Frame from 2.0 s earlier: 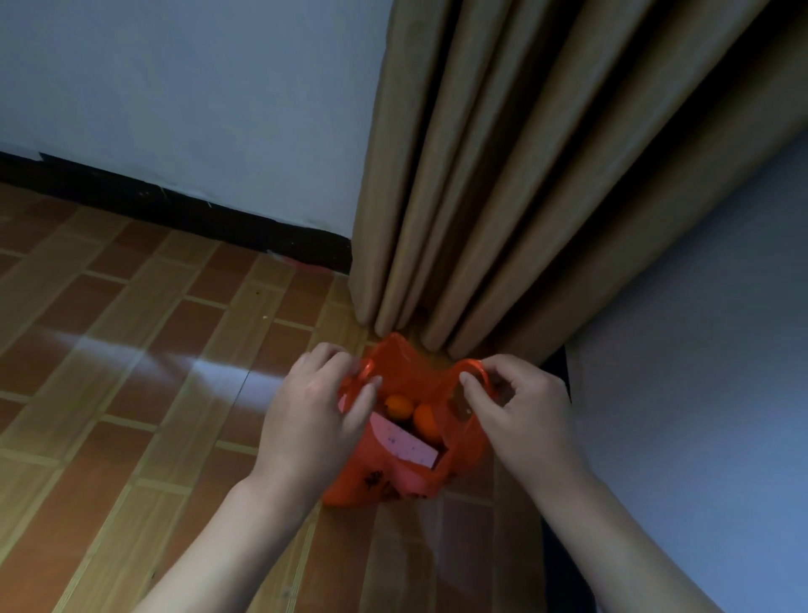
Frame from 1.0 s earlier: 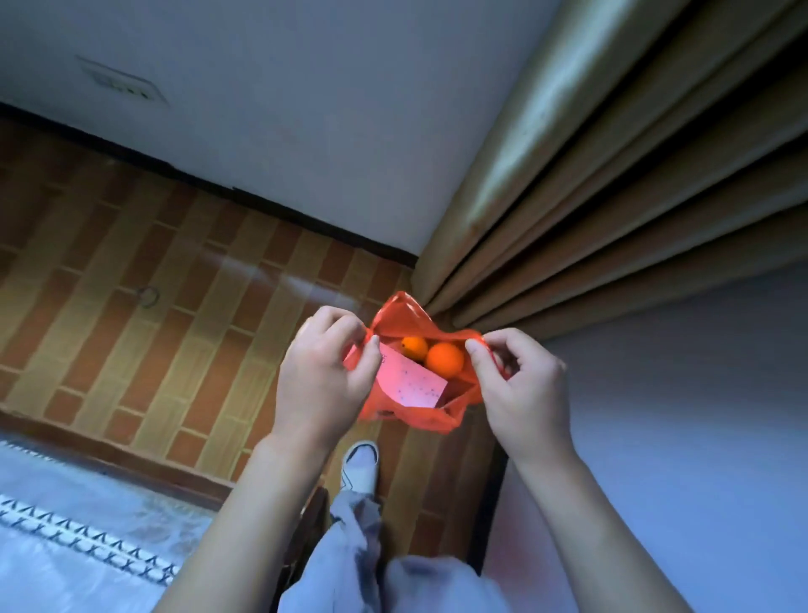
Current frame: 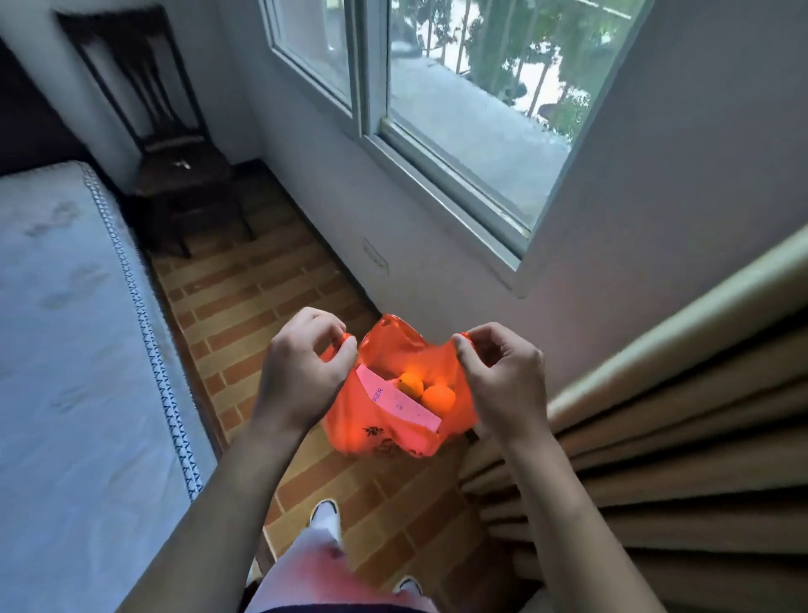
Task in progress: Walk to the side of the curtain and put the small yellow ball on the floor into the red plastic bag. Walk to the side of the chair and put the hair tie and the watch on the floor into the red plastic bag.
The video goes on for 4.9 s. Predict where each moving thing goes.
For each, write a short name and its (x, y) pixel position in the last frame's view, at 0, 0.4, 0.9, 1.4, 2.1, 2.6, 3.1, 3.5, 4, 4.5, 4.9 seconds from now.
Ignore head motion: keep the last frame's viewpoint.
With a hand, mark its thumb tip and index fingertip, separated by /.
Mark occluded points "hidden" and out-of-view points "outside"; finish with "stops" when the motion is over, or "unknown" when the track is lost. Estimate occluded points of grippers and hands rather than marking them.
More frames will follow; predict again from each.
red plastic bag with balls and a box: (398, 392) (295, 346) (177, 238) (104, 238) (110, 198) (119, 191) (135, 172) (168, 208) (218, 278) (239, 311) (242, 326)
left hand: (349, 340)/(343, 349) (251, 281)/(242, 287) (134, 217)/(120, 220) (43, 214)/(28, 213) (68, 228)/(59, 222) (61, 200)/(53, 197) (98, 192)/(88, 190) (143, 217)/(138, 218) (199, 282)/(194, 284) (221, 308)/(220, 312) (233, 325)/(234, 317)
right hand: (459, 337)/(463, 350) (345, 266)/(349, 276) (229, 198)/(229, 201) (140, 171)/(141, 175) (128, 167)/(137, 161) (137, 146)/(139, 144) (163, 145)/(166, 147) (190, 192)/(191, 191) (231, 265)/(235, 265) (245, 291)/(251, 294) (251, 309)/(243, 302)

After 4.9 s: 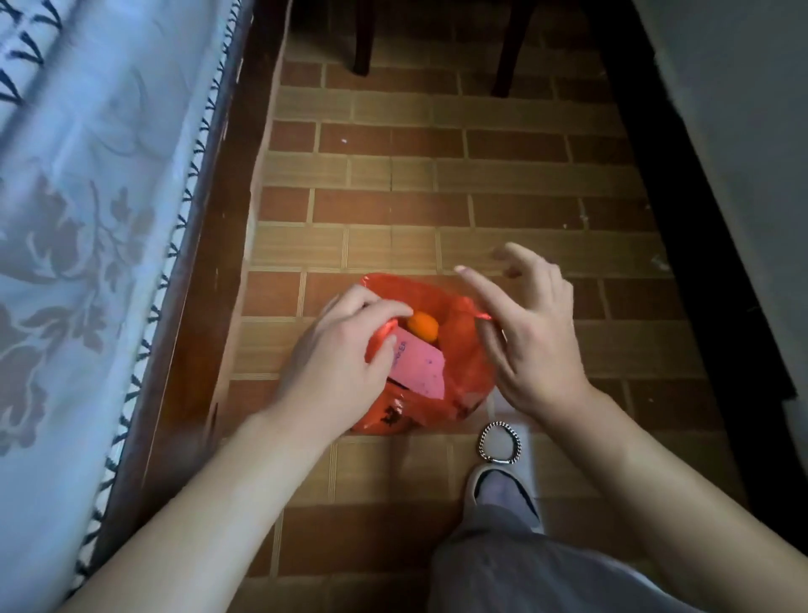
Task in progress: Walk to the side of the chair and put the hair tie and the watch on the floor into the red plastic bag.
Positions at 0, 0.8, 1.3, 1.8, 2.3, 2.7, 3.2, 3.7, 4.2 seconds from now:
red plastic bag with balls and a box: (423, 356) (408, 366) (431, 366) (444, 369) (436, 359) (446, 362) (449, 348) (448, 348) (449, 358)
coiled hair tie: (499, 444) (499, 444) (499, 444) (499, 444) (499, 444) (499, 444) (499, 444) (502, 426) (468, 363)
left hand: (393, 332)/(411, 303) (383, 408)/(394, 373) (393, 420)/(387, 423) (381, 394)/(413, 341) (392, 364)/(384, 299) (419, 375)/(417, 313) (497, 422)/(508, 372) (485, 421)/(496, 385) (460, 375)/(468, 346)
right hand: (485, 309)/(471, 262) (479, 407)/(441, 364) (517, 383)/(511, 384) (468, 397)/(458, 324) (471, 364)/(473, 288) (480, 361)/(494, 287) (506, 466)/(510, 423) (502, 443)/(506, 432) (486, 381)/(487, 366)

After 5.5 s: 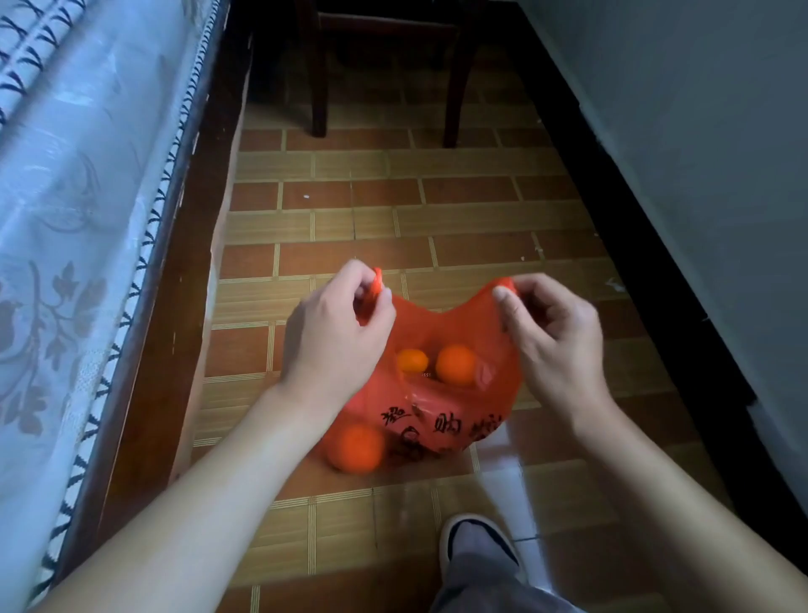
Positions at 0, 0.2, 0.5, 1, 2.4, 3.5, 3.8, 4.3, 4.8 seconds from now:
red plastic bag with balls and a box: (423, 382) (425, 363) (420, 365) (414, 322) outside outside outside outside outside
left hand: (385, 290)/(378, 300) (376, 241)/(372, 251) (375, 288)/(366, 298) (370, 213)/(361, 231) outside outside outside outside outside
right hand: (500, 289)/(495, 300) (526, 258)/(518, 266) (480, 309)/(486, 314) (489, 262)/(496, 279) outside outside outside outside outside

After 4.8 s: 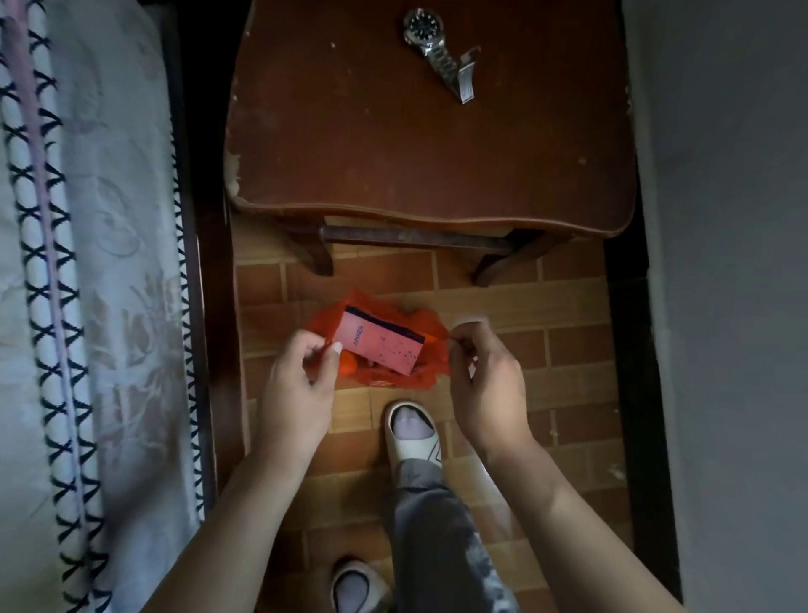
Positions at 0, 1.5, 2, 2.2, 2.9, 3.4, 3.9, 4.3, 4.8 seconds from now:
red plastic bag with balls and a box: (384, 341) (371, 374) (371, 363) (377, 364) (372, 383) stops
silver metal wristwatch: (438, 51) (438, 51) (438, 51) (438, 51) (438, 51) (438, 51) (425, 55) (407, 174) (385, 307)
left hand: (337, 345)/(331, 353) (354, 325)/(338, 338) (356, 350)/(358, 313) (359, 355)/(356, 322) (364, 308)/(368, 295) (349, 277)/(340, 229) (357, 281)/(356, 243) (367, 287)/(359, 249) (394, 315)/(394, 277)
right hand: (457, 342)/(452, 344) (421, 364)/(428, 347) (382, 359)/(375, 321) (395, 362)/(401, 305) (410, 327)/(418, 305) (392, 181)/(405, 116) (446, 103)/(435, 68) (414, 234)/(416, 196) (406, 316)/(405, 316)

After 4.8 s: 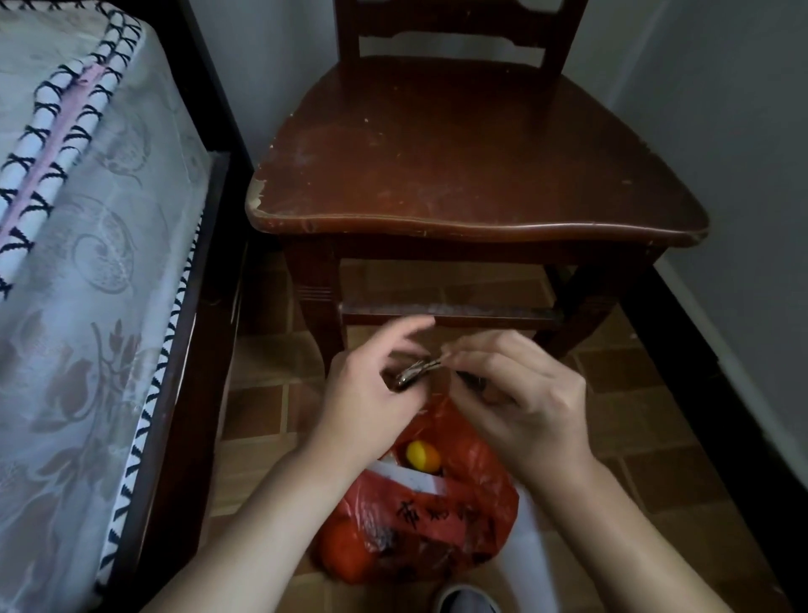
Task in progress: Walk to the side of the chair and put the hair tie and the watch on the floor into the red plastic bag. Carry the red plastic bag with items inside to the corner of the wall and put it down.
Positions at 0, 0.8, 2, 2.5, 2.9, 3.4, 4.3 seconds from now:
red plastic bag with balls and a box: (419, 495) (411, 491) (408, 485) (414, 462) (426, 442) (416, 432) (421, 360)
silver metal wristwatch: (423, 369) (413, 444) (384, 437) hidden hidden hidden hidden
left hand: (435, 379)/(434, 320) (368, 449)/(384, 417) (363, 426)/(357, 399) (382, 351)/(378, 369) (398, 349)/(384, 369) (388, 324)/(379, 344) (343, 374)/(333, 392)
right hand: (457, 361)/(456, 359) (417, 454)/(418, 452) (453, 443)/(450, 396) (458, 375)/(455, 371) (472, 368)/(468, 352) (482, 345)/(479, 340) (532, 352)/(527, 330)

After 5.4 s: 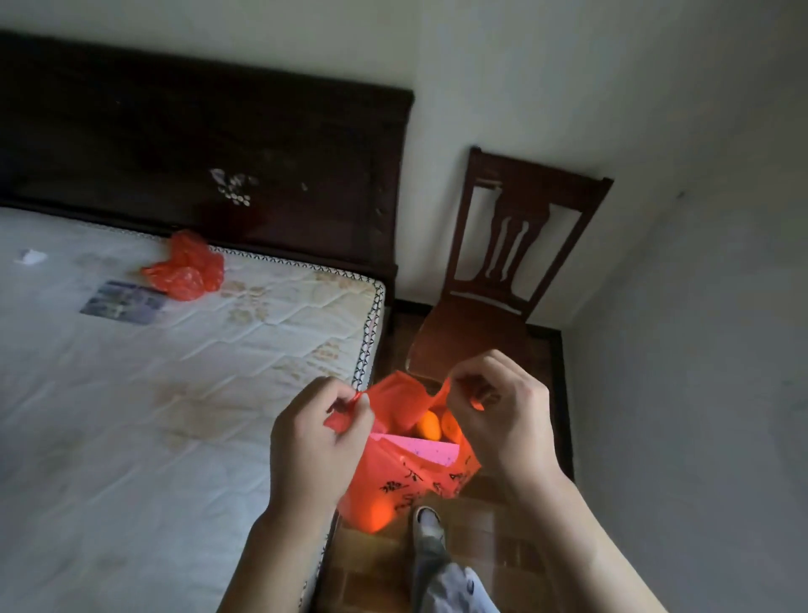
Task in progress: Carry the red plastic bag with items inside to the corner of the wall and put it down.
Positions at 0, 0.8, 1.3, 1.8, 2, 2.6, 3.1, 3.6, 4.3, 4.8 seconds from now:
red plastic bag with balls and a box: (404, 449) (312, 373) (214, 517) outside hidden hidden hidden hidden hidden hidden
left hand: (361, 400)/(357, 413) (193, 320)/(193, 345) outside/(16, 583) unknown
right hand: (458, 383)/(454, 386) (327, 246)/(315, 241) (183, 349)/(161, 351) unknown

